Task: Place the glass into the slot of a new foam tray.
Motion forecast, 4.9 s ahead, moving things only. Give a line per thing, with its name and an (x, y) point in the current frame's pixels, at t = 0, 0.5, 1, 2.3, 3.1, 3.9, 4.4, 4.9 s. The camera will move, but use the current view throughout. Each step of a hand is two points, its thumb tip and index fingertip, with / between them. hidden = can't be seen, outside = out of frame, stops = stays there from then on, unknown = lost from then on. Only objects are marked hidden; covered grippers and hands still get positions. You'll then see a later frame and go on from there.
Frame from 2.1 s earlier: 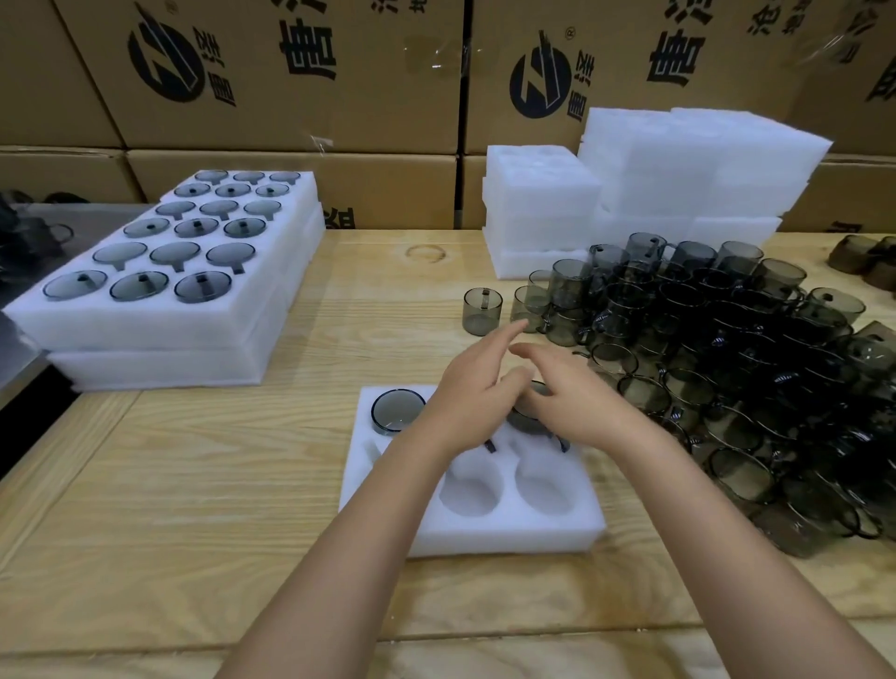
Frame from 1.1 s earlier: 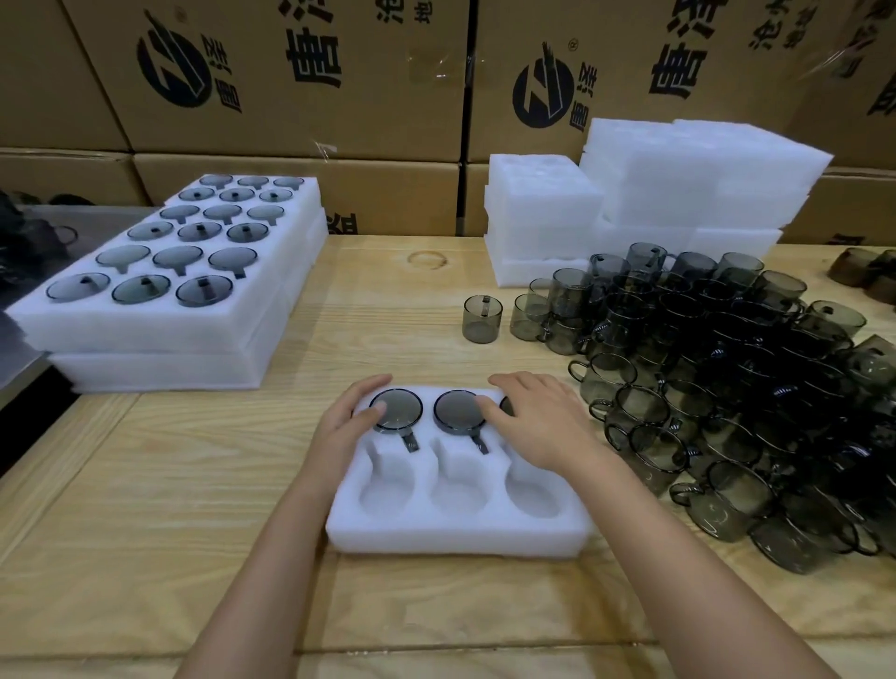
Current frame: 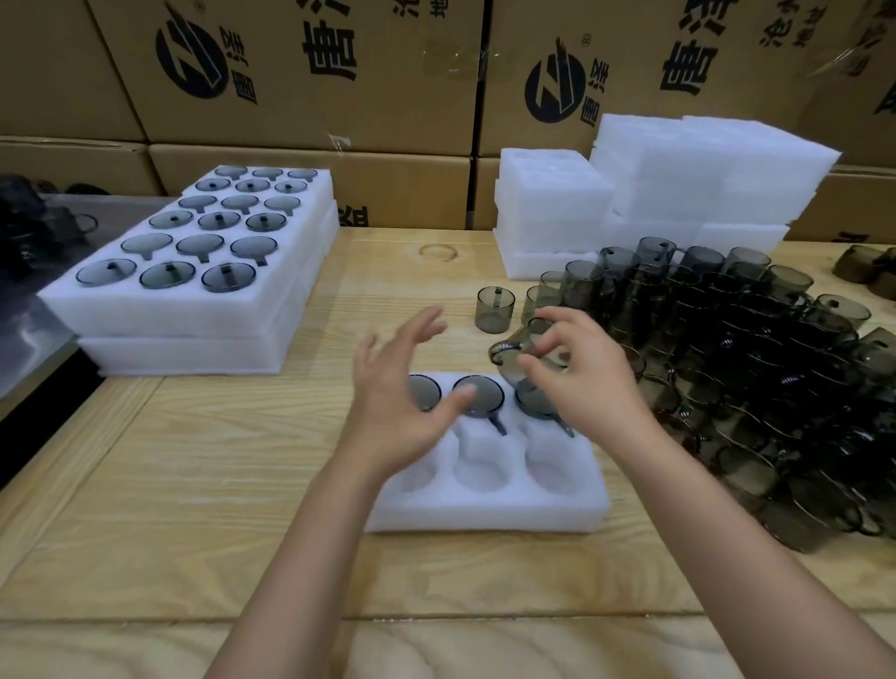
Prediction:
smoky glass cup: (528, 354) (530, 406) (559, 453) hidden (542, 420) stops
smoky glass cup: (662, 445) (662, 445) (662, 445) (662, 445) (621, 413) (488, 392) (472, 398) (471, 418)
left hand: (470, 387)/(445, 306) (542, 451)/(544, 338) (538, 483)/(526, 388) (560, 433)/(529, 394) (559, 456)/(546, 407) (487, 417)/(458, 363) (476, 429)/(464, 361) (515, 367)/(511, 337)
right hand: (520, 357)/(533, 365) (519, 422)/(522, 357) (530, 457)/(525, 407) (496, 409)/(494, 363) (617, 430)/(626, 432) (455, 406)/(476, 350) (441, 414)/(461, 362) (451, 405)/(454, 337)

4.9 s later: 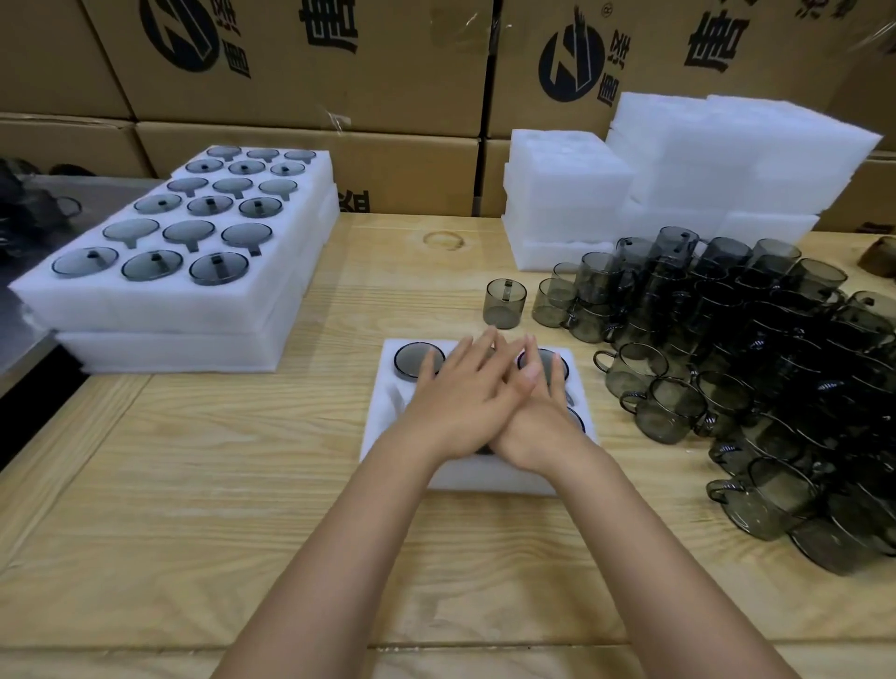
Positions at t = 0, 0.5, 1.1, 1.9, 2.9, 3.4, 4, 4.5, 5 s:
smoky glass cup: (504, 304) (504, 304) (503, 300) (431, 333) (405, 407) (404, 410) hidden hidden hidden
left hand: (531, 370)/(525, 336) (501, 376)/(490, 337) (394, 386)/(387, 352) (397, 382)/(393, 341) (374, 375)/(392, 351) (368, 335)/(397, 326) (425, 356)/(412, 322) (450, 363)/(438, 332) (488, 392)/(439, 333)
right hand: (460, 409)/(464, 335) (456, 407)/(458, 346) (485, 303)/(497, 306) (454, 331)/(442, 332) (382, 415)/(391, 360) (381, 388)/(391, 372) (399, 405)/(408, 327) (442, 361)/(448, 331) (532, 381)/(527, 357)

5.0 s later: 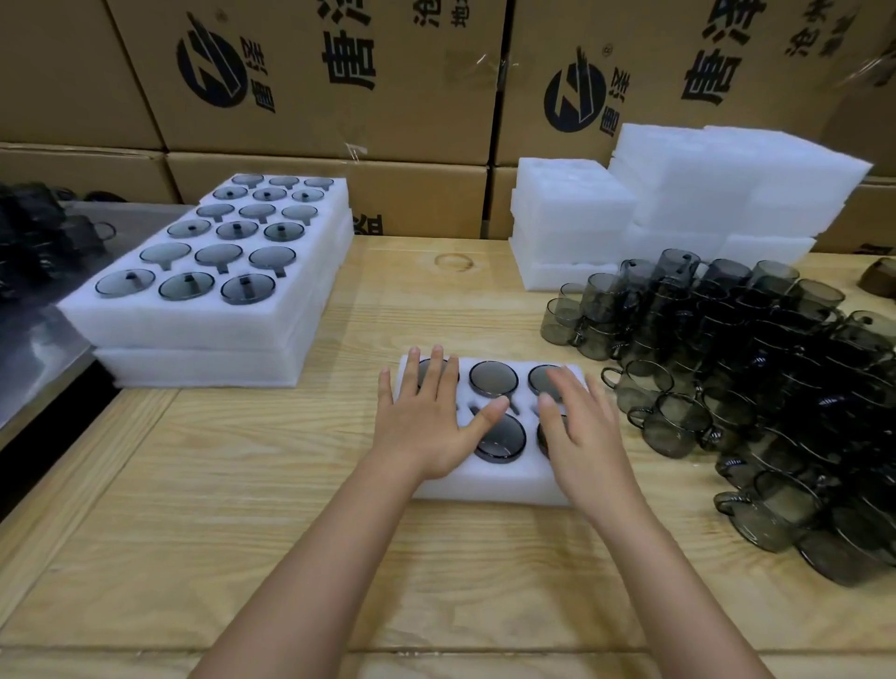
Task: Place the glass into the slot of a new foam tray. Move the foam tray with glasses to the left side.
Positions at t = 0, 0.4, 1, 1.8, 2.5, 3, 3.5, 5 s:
white six-slot foam tray: (494, 431) (487, 423) (427, 317) (398, 238) stops
white six-slot foam tray: (573, 189) (573, 189) (573, 189) (573, 189) (566, 163) (416, 320) (429, 397) (518, 476)
smoky glass cup: (552, 382) (548, 377) (471, 284) (436, 216) stops
smoky glass cup: (561, 440) (558, 432) (478, 314) (434, 232) stops
smoky glass cup: (498, 438) (493, 430) (428, 316) (398, 232) stops
smoky glass cup: hidden (426, 426) (377, 313) (365, 230) stops
left hand: (503, 405)/(453, 350) (531, 487)/(522, 432) (449, 347)/(452, 307) (386, 263)/(413, 237) (552, 213)/(566, 190) (476, 376)/(475, 353) (299, 389)/(272, 369) (394, 409)/(396, 387)
right hand: (543, 395)/(538, 373) (556, 414)/(553, 387) (508, 367)/(526, 347) (465, 376)/(474, 380) (460, 383)/(475, 382) (546, 377)/(545, 355) (543, 413)/(548, 384) (639, 416)/(662, 432)

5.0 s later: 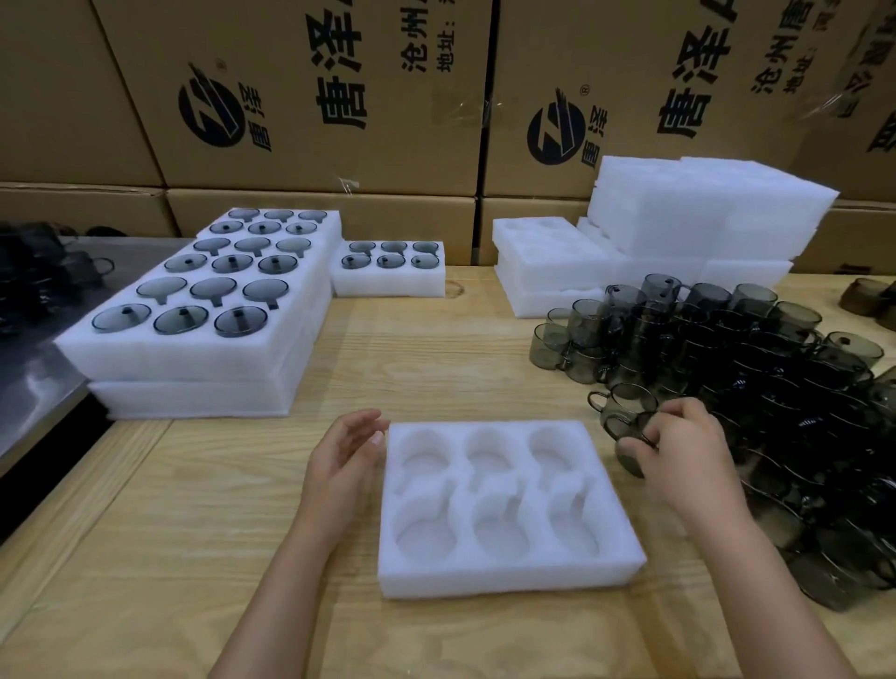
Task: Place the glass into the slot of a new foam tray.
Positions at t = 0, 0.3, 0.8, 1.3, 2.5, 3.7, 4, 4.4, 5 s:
smoky glass cup: (644, 444) (503, 410) (427, 416) (432, 435) hidden (435, 450) stops
smoky glass cup: (627, 409) (627, 409) (627, 409) (627, 409) (627, 409) (498, 409) (499, 433) (502, 442) (502, 445)
left hand: (383, 438)/(384, 416) (425, 446)/(418, 403) (434, 454)/(413, 404) (412, 434)/(419, 408) (451, 416)/(459, 397) (469, 382)/(488, 358) (492, 425)/(501, 392) (498, 456)/(487, 441) (520, 433)/(505, 395)
right hand: (624, 441)/(647, 456) (483, 415)/(510, 424) (398, 409)/(425, 363) (411, 447)/(406, 390) (406, 458)/(396, 406) (504, 419)/(506, 421) (509, 436)/(502, 439) (504, 461)/(498, 456) (476, 430)/(474, 392)

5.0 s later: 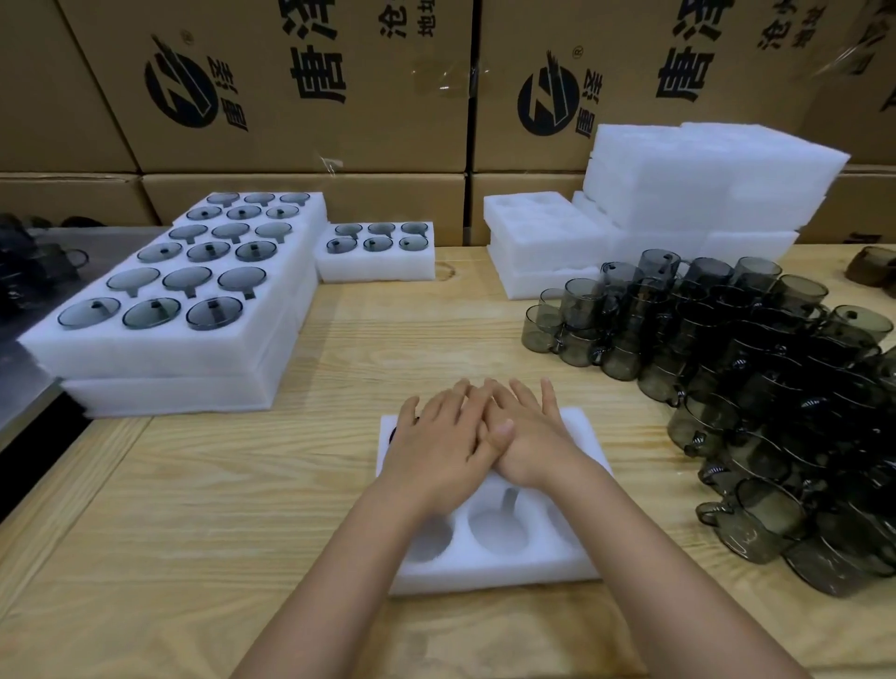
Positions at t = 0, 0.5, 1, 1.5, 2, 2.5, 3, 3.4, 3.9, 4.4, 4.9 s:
white six-slot foam tray: (503, 501) (503, 501) (503, 501) (503, 501) (503, 501) (503, 501) (503, 501) (503, 501) (503, 501) (503, 501) (490, 487)
smoky glass cup: hidden hidden (784, 393) (634, 397) (552, 406) (565, 392) (562, 423) (556, 427) (557, 433) (552, 430) (547, 428)
left hand: (507, 423)/(493, 382) (510, 437)/(494, 392) (496, 424)/(486, 389) (512, 423)/(511, 377) (576, 434)/(560, 360) (536, 411)/(523, 350) (539, 421)/(538, 428) (551, 426)/(549, 399) (547, 373)/(530, 340) (591, 411)/(563, 373) (393, 414)/(389, 388)
right hand: (463, 419)/(462, 380) (649, 352)/(667, 327) (758, 396)/(777, 388) (629, 409)/(629, 402) (557, 416)/(550, 403) (551, 406)/(549, 340) (549, 424)/(546, 377) (562, 446)/(542, 386) (534, 374)/(514, 399) (521, 433)/(528, 378) (530, 390)/(552, 416)

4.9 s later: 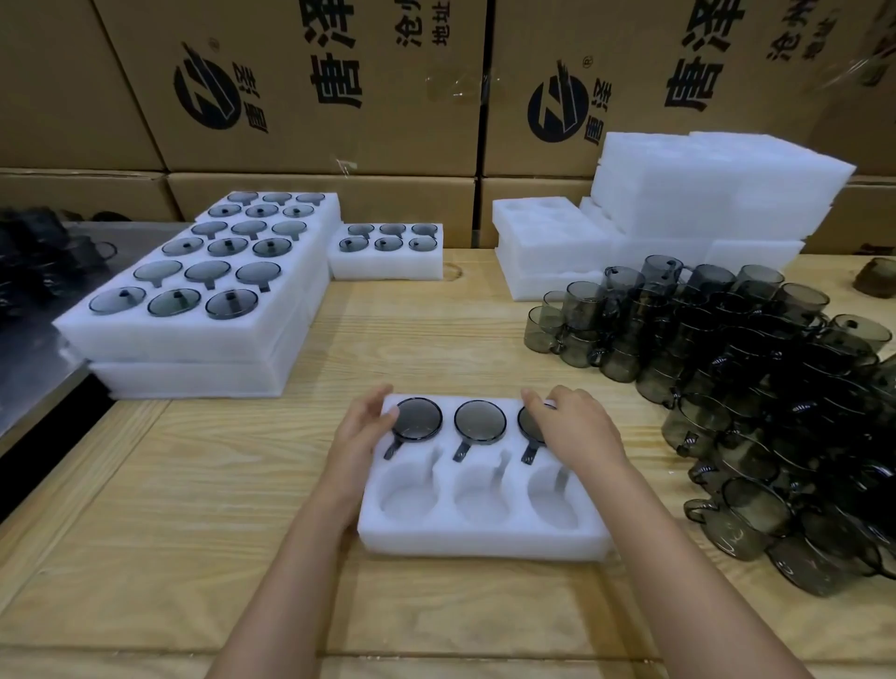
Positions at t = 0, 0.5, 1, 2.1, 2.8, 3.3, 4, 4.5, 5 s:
white six-slot foam tray: (484, 476) (486, 467) (487, 466) (485, 465) stops
smoky glass cup: (743, 518) (743, 518) (744, 523) (424, 426) (410, 470) (407, 470) (415, 480) (416, 469) (417, 467)
left hand: (395, 404)/(392, 380) (395, 415)/(389, 383) (392, 413)/(392, 384) (406, 447)/(416, 409) (400, 447)/(417, 394) (401, 440)/(416, 396) (431, 432)/(421, 379) (411, 408)/(414, 378) (413, 438)/(419, 396)
right hand: (528, 387)/(549, 413) (623, 405)/(633, 404) (716, 546)/(742, 538) (417, 447)/(426, 391) (384, 482)/(405, 417) (358, 490)/(415, 437) (397, 458)/(415, 379) (407, 415)/(417, 373) (672, 465)/(693, 436)

